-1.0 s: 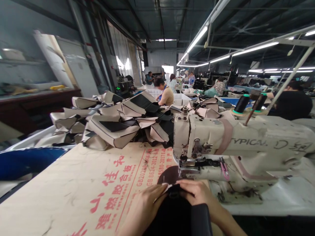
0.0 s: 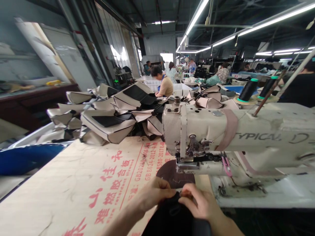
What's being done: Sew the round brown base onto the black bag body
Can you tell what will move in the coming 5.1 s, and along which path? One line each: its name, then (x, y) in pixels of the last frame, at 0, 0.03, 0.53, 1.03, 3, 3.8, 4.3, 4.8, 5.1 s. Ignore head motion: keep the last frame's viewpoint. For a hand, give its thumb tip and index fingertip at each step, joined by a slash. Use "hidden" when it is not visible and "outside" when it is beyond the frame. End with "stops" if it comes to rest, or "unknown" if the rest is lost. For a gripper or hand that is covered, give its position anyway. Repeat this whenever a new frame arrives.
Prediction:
black and beige bag body: (172, 218) (172, 218) (176, 224) (176, 211) (142, 196) (142, 190) stops
left hand: (179, 190)/(169, 198) (179, 190)/(169, 199) (166, 205)/(172, 193) (168, 194)/(178, 194) (180, 164)/(168, 159) (174, 160)/(171, 160) stops
right hand: (182, 199)/(179, 197) (182, 199)/(179, 196) (183, 196)/(179, 198) (184, 192)/(177, 190) unknown

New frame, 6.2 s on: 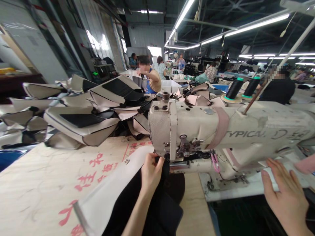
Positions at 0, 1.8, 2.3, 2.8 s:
black and beige bag body: (130, 198) (134, 200) (135, 197) (112, 225)
left hand: (163, 158)/(159, 155) (155, 169)/(156, 150) (160, 167)/(164, 154) (127, 216)/(130, 206)

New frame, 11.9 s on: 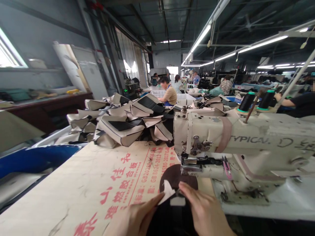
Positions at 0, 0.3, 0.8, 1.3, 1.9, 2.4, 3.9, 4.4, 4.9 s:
black and beige bag body: (173, 216) (176, 214) (178, 209) (175, 214) (173, 219) (177, 213) (156, 173) (157, 170) (147, 170)
right hand: (193, 204)/(179, 188) (188, 194)/(179, 183) (188, 198)/(183, 199) (190, 194)/(184, 188) (184, 187)/(180, 189) (184, 184)/(180, 185) (184, 165)/(177, 167) stops

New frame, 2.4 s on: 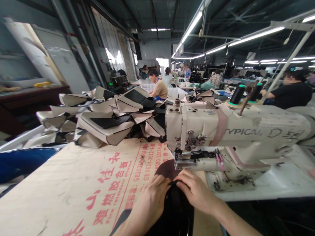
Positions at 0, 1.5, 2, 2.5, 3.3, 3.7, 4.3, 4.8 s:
black and beige bag body: (171, 214) (147, 174) (148, 170) (136, 171) (137, 166) (137, 165) (138, 163) (138, 161)
right hand: (178, 183)/(174, 184) (178, 163)/(170, 164) (178, 162)/(171, 164) (178, 164)/(171, 166) (177, 164)/(171, 163) (177, 165)/(171, 164) (177, 162)/(172, 163) (176, 162)/(172, 164)

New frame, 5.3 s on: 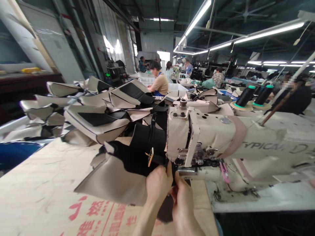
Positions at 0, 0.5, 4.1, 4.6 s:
black and beige bag body: (132, 167) (132, 168) (81, 207) (83, 208)
left hand: (168, 165)/(166, 174) (169, 164)/(166, 173) (120, 209)/(129, 190) (119, 199)/(128, 182)
right hand: (175, 171)/(172, 174) (278, 193)/(281, 178) unknown

